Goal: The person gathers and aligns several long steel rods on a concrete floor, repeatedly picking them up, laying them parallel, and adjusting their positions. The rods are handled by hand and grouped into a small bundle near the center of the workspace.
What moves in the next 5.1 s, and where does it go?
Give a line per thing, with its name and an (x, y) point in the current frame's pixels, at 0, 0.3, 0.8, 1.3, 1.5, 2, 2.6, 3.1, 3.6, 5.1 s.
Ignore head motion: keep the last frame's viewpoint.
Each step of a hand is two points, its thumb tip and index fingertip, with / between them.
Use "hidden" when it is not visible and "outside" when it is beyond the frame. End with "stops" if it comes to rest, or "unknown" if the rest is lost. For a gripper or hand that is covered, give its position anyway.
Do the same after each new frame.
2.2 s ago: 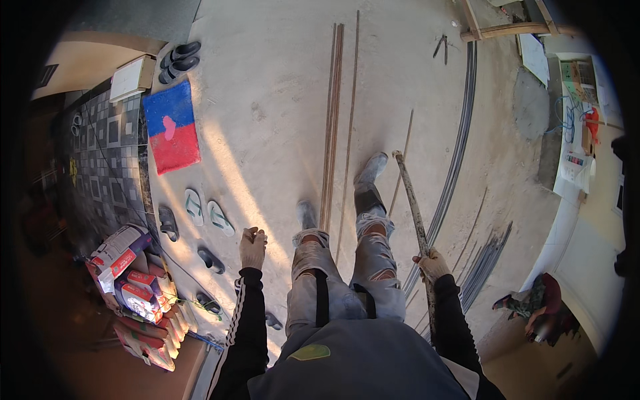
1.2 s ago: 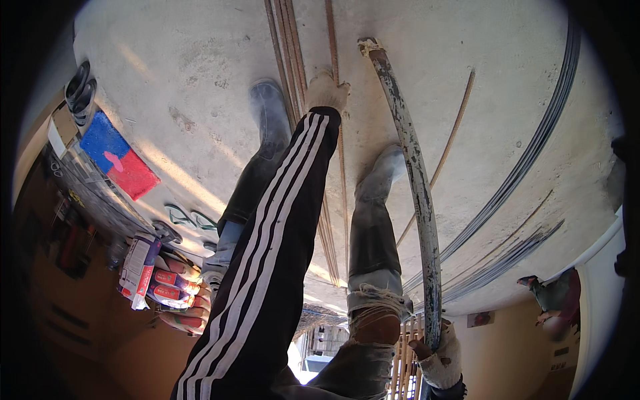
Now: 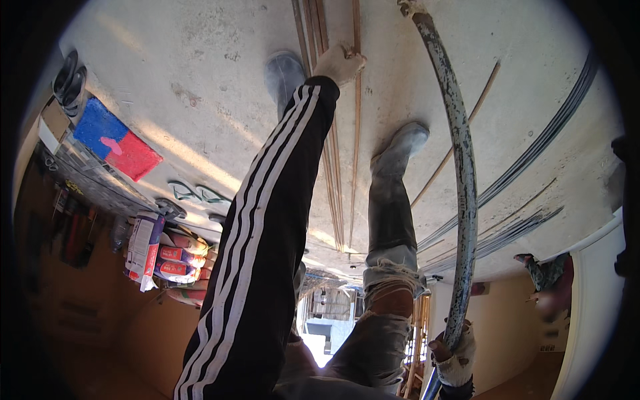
long metal rebar bender with chipped paint: (466, 185) (447, 174) (444, 171) (444, 165) (429, 163) (425, 221) (440, 236) (538, 209) (530, 74) (507, 116)
long rusty steel rod: (358, 90) (359, 86) (359, 90) (363, 93) (360, 94) (340, 85) stops
left hand: (360, 60)/(352, 59) (362, 61)/(359, 62) (361, 60)/(357, 61) (366, 59)/(359, 63) (365, 61)/(353, 61) (427, 126)/(415, 127) (430, 108)/(418, 115) (200, 231)/(202, 234) (222, 311)/(223, 310) (149, 294)/(145, 287)
right hand: (433, 344)/(447, 320) (425, 344)/(436, 321) (429, 343)/(440, 325) (424, 352)/(436, 328) (414, 343)/(426, 317) (409, 324)/(415, 306) (434, 334)/(435, 316) (489, 276)/(499, 269) (503, 166)/(507, 161) (210, 305)/(209, 284)

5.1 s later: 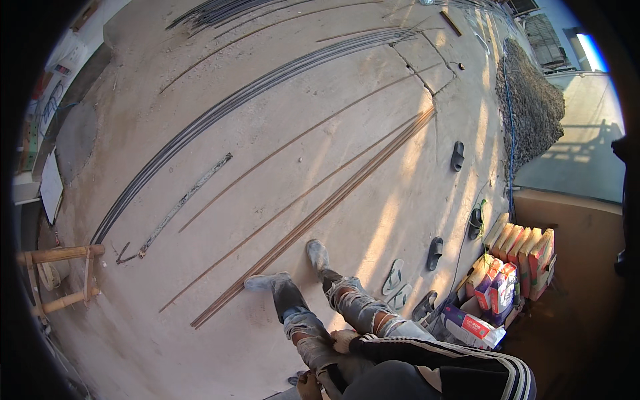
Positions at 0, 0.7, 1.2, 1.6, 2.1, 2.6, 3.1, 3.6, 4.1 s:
long rusty steel rod: (300, 198) (300, 198) (300, 198) (300, 198) (300, 198) (300, 198) (298, 199) (319, 190) (326, 203)
left hand: (311, 374)/(312, 373) (329, 388)/(329, 386) (361, 335)/(352, 330) (357, 347)/(356, 345) (370, 345)/(372, 341) (269, 274)/(265, 269) (250, 242)/(248, 240) (278, 241)/(275, 238) (283, 240)/(280, 240)
right hand: (332, 346)/(327, 340) (358, 354)/(349, 350) (386, 320)/(383, 313) (391, 319)/(389, 319) (418, 316)/(408, 315) (362, 206)/(358, 201) (327, 187)/(320, 183) (347, 179)/(339, 176) (353, 180)/(347, 176)

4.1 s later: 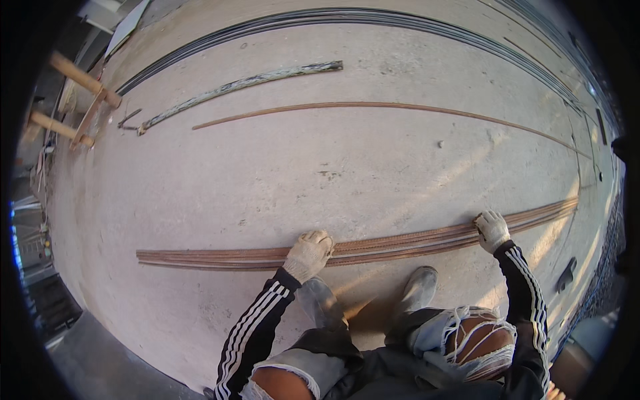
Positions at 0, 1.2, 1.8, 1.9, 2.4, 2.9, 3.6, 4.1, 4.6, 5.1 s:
long rusty steel rod: (440, 110) (466, 199) (472, 236) (454, 246) (430, 256) (419, 258) (414, 255) (424, 251) hidden hidden
left hand: (331, 250)/(326, 246) (315, 244)/(306, 240) (231, 283)/(228, 277) (226, 286)/(224, 277) (223, 284)/(220, 273) (216, 282)/(213, 278) (228, 276)/(225, 272) (241, 272)/(233, 251) (242, 222)/(237, 201) (235, 394)/(231, 388)
right hand: (482, 229)/(477, 219) (432, 222)/(425, 204) (451, 250)/(447, 239) (441, 258)/(437, 248) (414, 263)/(412, 257) (402, 265)/(401, 258) (423, 258)/(419, 251) (442, 254)/(444, 247) (456, 190)/(454, 178) (484, 354)/(485, 348)

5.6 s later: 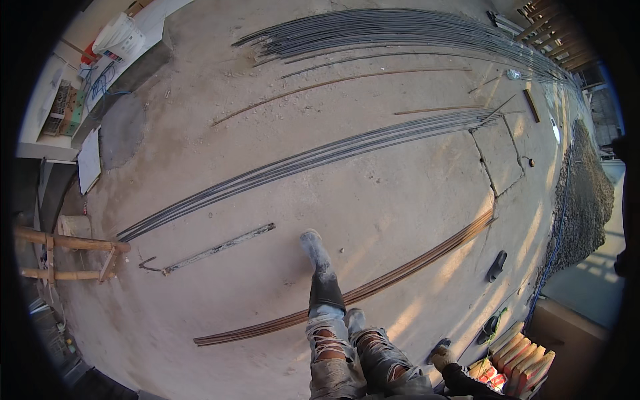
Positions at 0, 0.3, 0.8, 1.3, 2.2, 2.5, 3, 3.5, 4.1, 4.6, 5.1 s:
rusty steel rod: (335, 81) (335, 81) (335, 81) (374, 68) (397, 26) (442, 75) (474, 305) (430, 350) (388, 306) (370, 296) (395, 282)
left hand: (310, 382)/(310, 382) (280, 365)/(283, 365) (258, 190)/(255, 184) (302, 102)/(299, 97) (256, 89)/(245, 92) (160, 203)/(156, 198) outside outside (339, 346)/(333, 345) (323, 325)/(317, 322) (328, 380)/(324, 376)
right hand: (432, 359)/(430, 357) (432, 336)/(429, 334) (418, 300)/(414, 296) (421, 217)/(418, 220) (402, 198)/(402, 201) (418, 190)/(406, 192) (448, 278)/(444, 278) (424, 313)/(421, 316) (406, 287)/(404, 291) (395, 285)/(393, 283) (426, 376)/(426, 373)

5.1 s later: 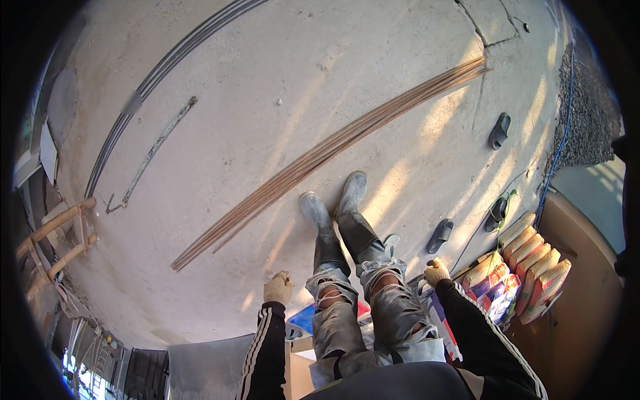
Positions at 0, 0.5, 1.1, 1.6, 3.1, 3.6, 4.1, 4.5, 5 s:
left hand: (291, 281)/(287, 275) (266, 325)/(260, 313) (342, 272)/(332, 254) (395, 256)/(385, 247) (549, 108)/(542, 105) (543, 89)/(540, 88) unknown
right hand: (424, 270)/(423, 265) (424, 317)/(423, 312) (434, 307)/(429, 305) (507, 266)/(506, 262) (523, 270)/(521, 268) (568, 196)/(567, 195) (570, 166)/(566, 163) (588, 130)/(585, 130) (534, 47)/(532, 48)

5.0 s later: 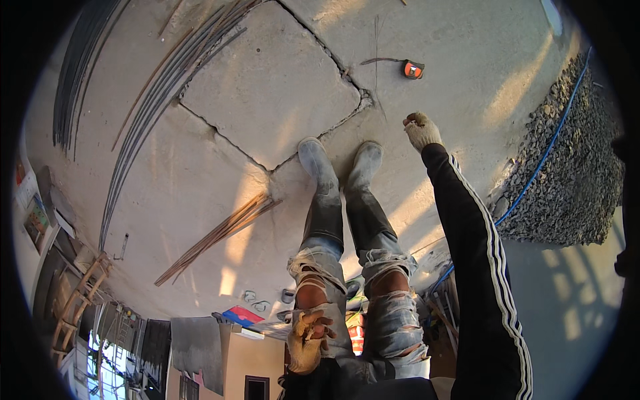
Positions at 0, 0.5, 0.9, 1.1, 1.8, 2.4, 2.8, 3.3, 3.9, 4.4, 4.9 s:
thin tie wire: (377, 65) (361, 71) (246, 247) outside outside outside outside outside outside (204, 387) (169, 382)
left hand: (317, 327)/(321, 314) (309, 334)/(313, 323) (348, 325)/(331, 305) (345, 334)/(329, 319) outside outside outside outside (222, 393)/(221, 391) (192, 380)/(191, 379) (177, 373)/(176, 372)
right hand: (405, 124)/(407, 122) (377, 89)/(380, 89) (355, 193)/(348, 191) (376, 297)/(360, 291) outside outside outside outside (212, 394)/(213, 390) (186, 376)/(187, 375) (168, 368)/(170, 367)

